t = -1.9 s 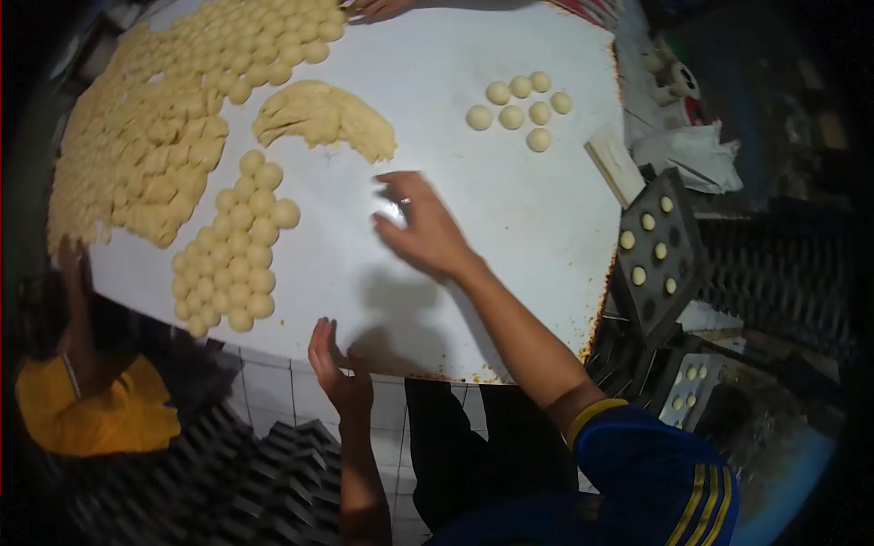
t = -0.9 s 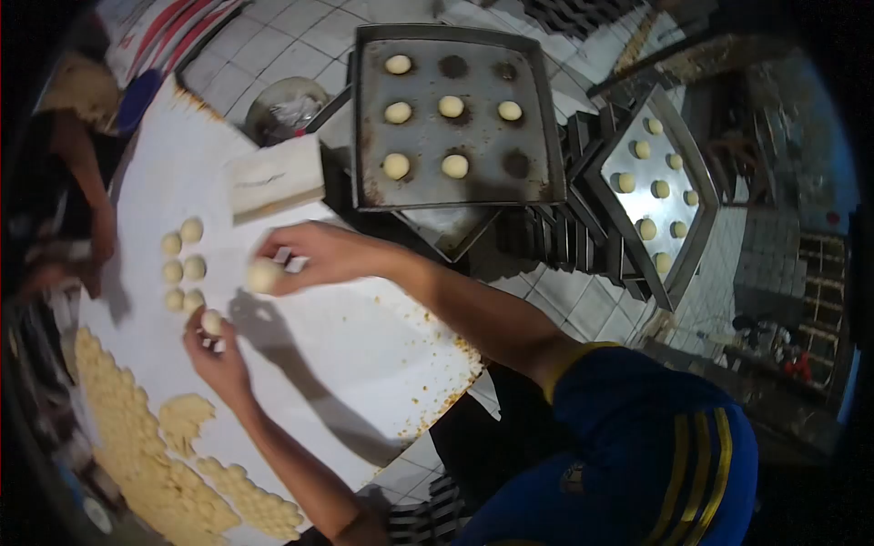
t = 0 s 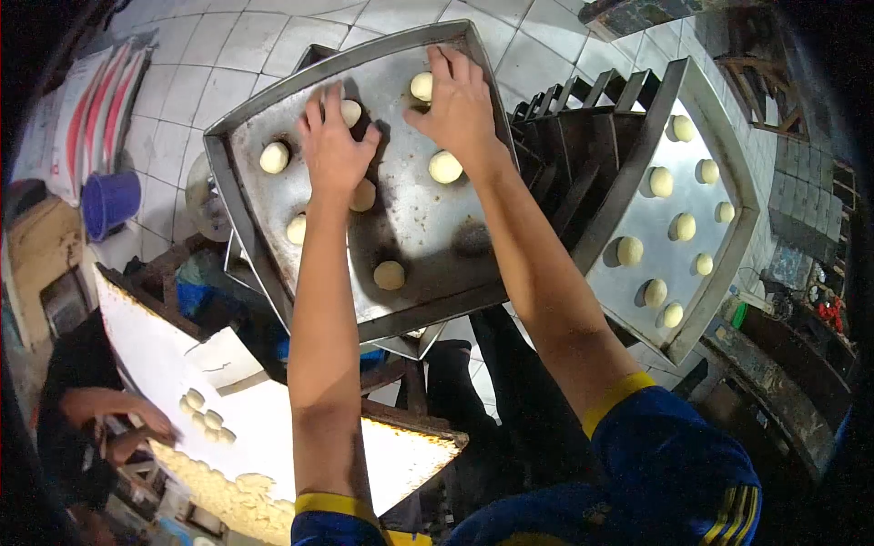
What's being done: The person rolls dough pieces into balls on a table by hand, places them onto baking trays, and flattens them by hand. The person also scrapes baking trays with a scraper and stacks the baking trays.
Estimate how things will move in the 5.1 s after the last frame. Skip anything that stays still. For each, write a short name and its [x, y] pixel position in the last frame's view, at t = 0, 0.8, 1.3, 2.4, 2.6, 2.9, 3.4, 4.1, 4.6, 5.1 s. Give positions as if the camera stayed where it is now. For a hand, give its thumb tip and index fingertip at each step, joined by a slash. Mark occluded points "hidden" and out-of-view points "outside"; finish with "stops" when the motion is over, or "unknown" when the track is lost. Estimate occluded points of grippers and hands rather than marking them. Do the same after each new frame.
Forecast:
dark stained baking tray: [371, 184] [371, 184] [371, 184] [371, 184] [371, 184] [371, 184] [371, 184] [330, 153] [702, 326] [709, 236]
round dough ball: [350, 112] [347, 115] [345, 116] [345, 116] [345, 116] [345, 116] [345, 116] [254, 67] [771, 208] [730, 179]
round dough ball: [423, 86] [425, 89] [425, 89] [425, 89] [425, 89] [425, 89] [425, 89] outside [810, 186] [754, 182]
round dough ball: [194, 399] [194, 399] [194, 399] [465, 249] [466, 249] [467, 250] [470, 250] [517, 196] [762, 387] [741, 301]
left hand: [364, 126]/[340, 87] [357, 153]/[300, 107] [284, 471]/[263, 469] [339, 450]/[318, 441] [338, 447]/[318, 439] [338, 449]/[319, 441] [340, 452]/[319, 444] [341, 464]/[322, 458] [368, 481]/[341, 472] [448, 499]/[424, 496]
right hand: [409, 101]/[434, 52] [408, 69]/[418, 31] [219, 437]/[200, 425] [443, 262]/[461, 211] [427, 249]/[453, 199] [439, 242]/[467, 188] [436, 323]/[417, 319] [418, 346]/[448, 298] [697, 469]/[701, 443] [712, 346]/[709, 343]

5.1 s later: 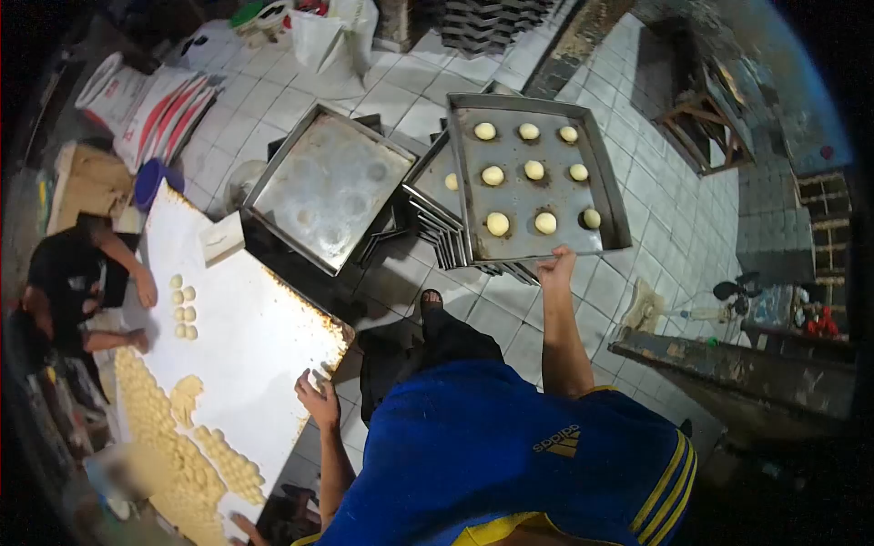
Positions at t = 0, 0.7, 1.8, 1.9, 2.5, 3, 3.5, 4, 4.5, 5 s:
dark stained baking tray: [535, 177] [515, 156] stops
round dough ball: hidden hidden [194, 298] [225, 250] [282, 187] stops
round dough ball: hidden hidden [199, 237] [251, 193] [297, 163] stops
round dough ball: hidden hidden hidden hidden hidden hidden hidden [184, 309] [203, 283] [306, 206]
round dough ball: hidden hidden hidden hidden [190, 281] [190, 281] [190, 281] [187, 285] [222, 247] [329, 185]
left hand: [326, 382]/[306, 369] [248, 386]/[230, 383] [198, 296]/[185, 291] [226, 251]/[216, 242] [286, 188]/[276, 180] [290, 183]/[273, 177] [292, 175]/[269, 164] [189, 312]/[173, 311] [204, 280]/[195, 278] [308, 207]/[296, 200]
right hand: [558, 247]/[560, 250] [300, 286]/[305, 283] [198, 244]/[194, 235] [245, 200]/[245, 189] [299, 168]/[289, 158] [289, 176]/[283, 158] [290, 155]/[288, 143] [186, 286]/[173, 280] [209, 252]/[203, 243] [323, 188]/[319, 176]

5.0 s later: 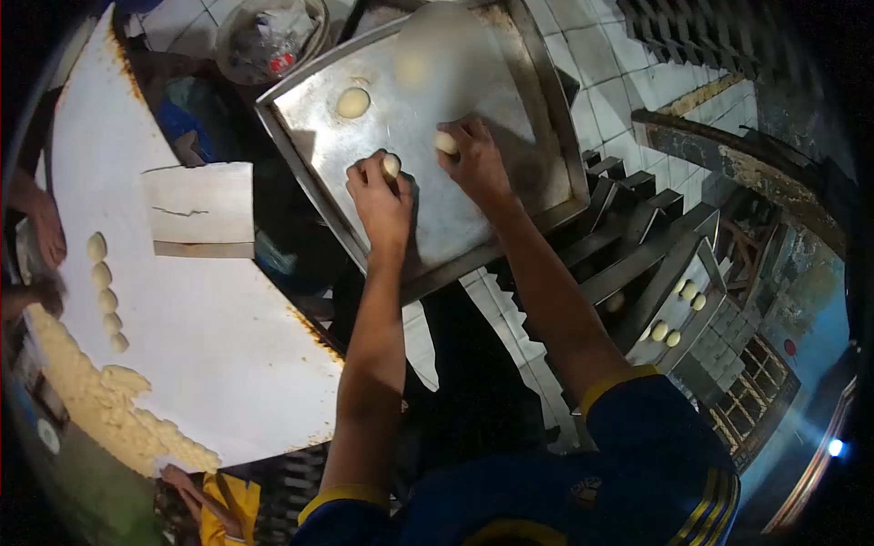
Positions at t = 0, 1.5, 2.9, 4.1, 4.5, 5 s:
round dough ball: hidden [106, 373] [471, 212] hidden hidden [471, 211]
round dough ball: hidden hidden hidden hidden [89, 386] [100, 354]
round dough ball: hidden hidden hidden hidden [95, 368] [94, 348]
left hand: [399, 179]/[381, 152] [171, 375]/[134, 375] [436, 247]/[418, 220] [424, 242]/[439, 241] [235, 381]/[234, 363] [130, 315]/[109, 302]
right hand: [440, 155]/[445, 128] [175, 299]/[161, 282] [460, 216]/[476, 189] [474, 198]/[464, 196] [359, 272]/[335, 251] [121, 325]/[113, 314]

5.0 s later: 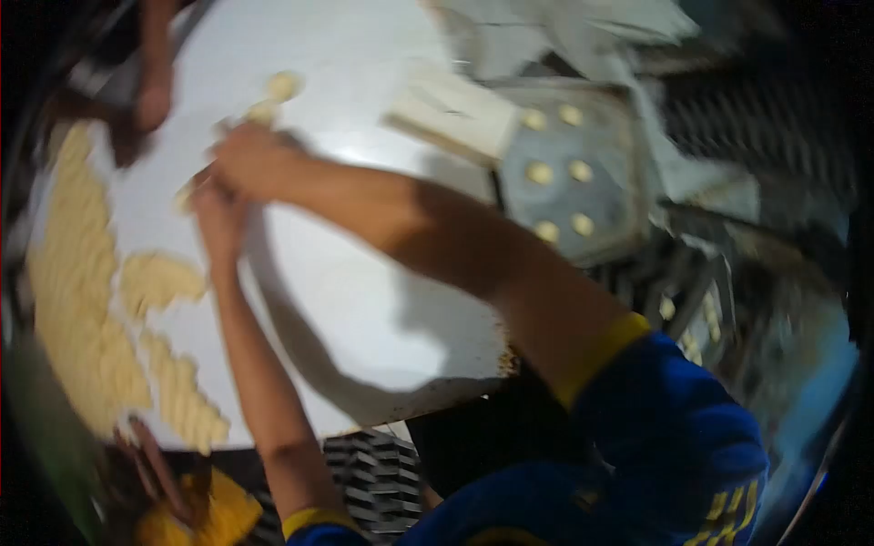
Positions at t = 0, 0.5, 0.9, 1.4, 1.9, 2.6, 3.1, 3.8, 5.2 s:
round dough ball: [188, 199] [330, 88] [641, 129] [628, 133] [629, 132] [608, 126] stops
round dough ball: [341, 111] [466, 71] [638, 170] [632, 165] [630, 163] [617, 165] stops
round dough ball: hidden hidden hidden hidden hidden [317, 95] [233, 140] [643, 217] [624, 210]
left hand: [251, 188]/[230, 160] [320, 109]/[310, 66] [629, 135]/[641, 126] [620, 140]/[641, 127] [631, 139]/[645, 118] [474, 174]/[474, 128] [410, 318]/[408, 292] [442, 320]/[442, 298] [454, 318]/[454, 297]
right hand: [241, 185]/[235, 170] [460, 103]/[451, 62] [630, 172]/[637, 168] [620, 164]/[643, 156] [634, 160]/[644, 158] [608, 140]/[598, 124] [244, 174]/[228, 160] [630, 217]/[640, 207] [610, 270]/[594, 267]

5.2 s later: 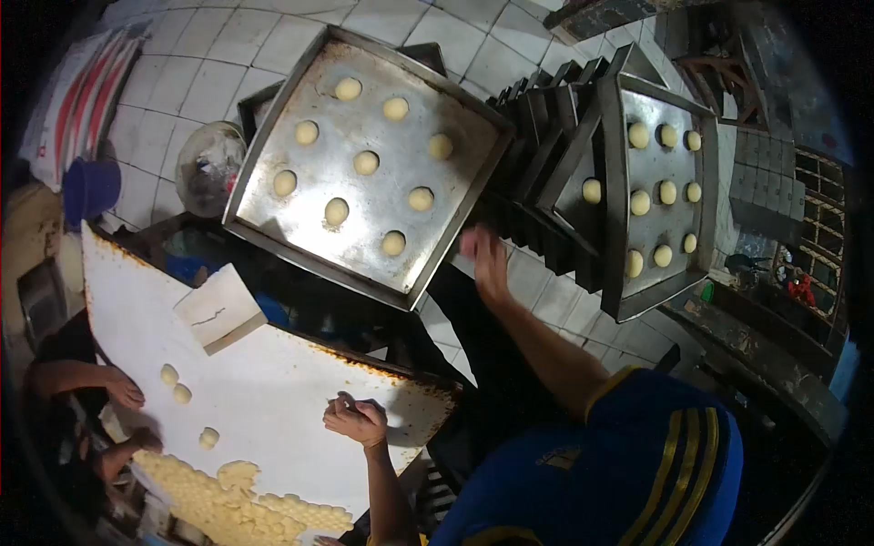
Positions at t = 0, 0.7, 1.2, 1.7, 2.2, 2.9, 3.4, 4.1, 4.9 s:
shiny metal baking tray: [366, 164] [361, 133] [598, 59] [720, 223] [655, 180] [641, 167] [654, 181] [665, 142] [704, 94]
round dough ball: [284, 182] [271, 173] [245, 95] [712, 240] [625, 180] [600, 155] [614, 170] [631, 125] [678, 87]
round dough ball: [307, 132] [297, 104] outside [708, 133] [622, 110] [611, 99] [627, 113] [642, 81] [680, 54]
round dough ball: [336, 212] [326, 193] [589, 254] [722, 286] [655, 221] [632, 200] [644, 216] [659, 172] [701, 129]
round dough ball: [366, 162] [359, 114] [630, 7] [736, 206] [666, 164] [651, 154] [664, 167] [677, 134] [705, 96]
round dough ball: [393, 243] [402, 216] [690, 339] [729, 323] [681, 260] [659, 243] [669, 257] [683, 217] [719, 166]
round dough ball: [421, 199] [432, 141] [752, 219] [753, 278] [697, 218] [680, 205] [688, 217] [697, 182] [723, 135]
round dough ball: [348, 89] [336, 53] hidden [729, 105] [649, 83] [641, 74] [654, 87] [663, 63] [685, 34]
round dough ball: [395, 108] [384, 58] hidden [765, 175] [690, 130] [674, 117] [683, 126] [689, 99] [705, 63]
round dough ball: [440, 145] [450, 82] [789, 113] [773, 233] [711, 178] [693, 162] [700, 172] [705, 142] [722, 99]
left hand: [356, 403]/[341, 395] [359, 412]/[344, 404] [365, 417]/[344, 407] [409, 423]/[383, 415] [456, 398]/[419, 395] [463, 383]/[423, 393] [467, 383]/[437, 364] [471, 386]/[453, 381] [468, 386]/[442, 376]
right hand: [473, 228]/[464, 227] [427, 255]/[435, 216] [689, 391]/[685, 362] [727, 351]/[721, 337] [693, 286]/[686, 272] [685, 265]/[681, 264] [694, 271]/[686, 285] [706, 234]/[701, 256] [707, 219]/[685, 218]

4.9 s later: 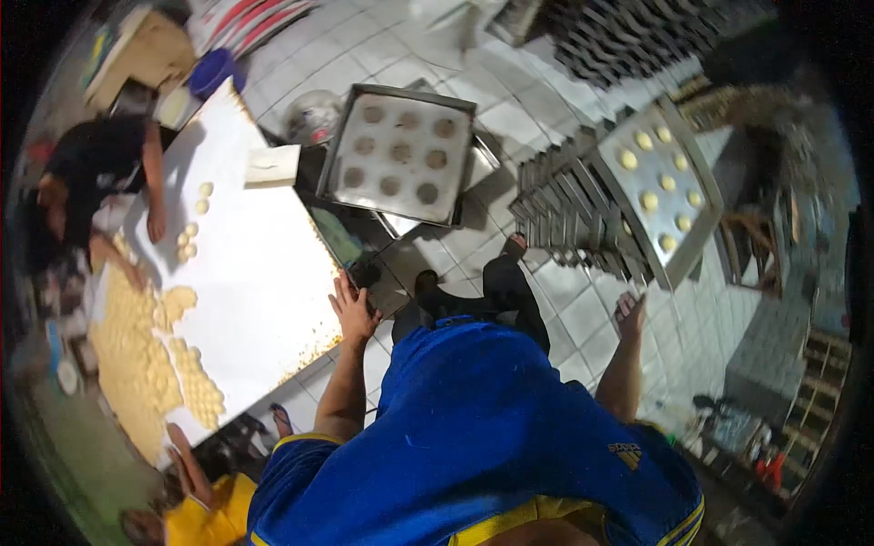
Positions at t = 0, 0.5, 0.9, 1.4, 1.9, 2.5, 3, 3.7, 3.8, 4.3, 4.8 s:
baking tray with dark round marks: [400, 153] [400, 153] [400, 154] [367, 133] [390, 143] [400, 148] [399, 149] [385, 119] [379, 108] outside [419, 6]
flat white scraper: [272, 167] [272, 167] [272, 167] [264, 166] [397, 183] [409, 157] [388, 120] [442, 80] [462, 80] outside [513, 8]
left hand: [379, 314]/[366, 291] [406, 293]/[382, 279] [422, 267]/[411, 258] [359, 224]/[350, 219] [388, 214]/[385, 218] [395, 217]/[395, 221] [395, 214]/[397, 221] [380, 181]/[368, 180] [369, 168]/[350, 173] outside [395, 51]/[379, 39]
right hand: [646, 290]/[626, 289] [493, 200]/[491, 208] [445, 155]/[454, 157] [261, 189]/[254, 155] [403, 190]/[390, 175] [394, 151]/[391, 136] [377, 119]/[376, 116] [440, 81]/[444, 80] [456, 75]/[460, 81] outside [516, 3]/[514, 3]

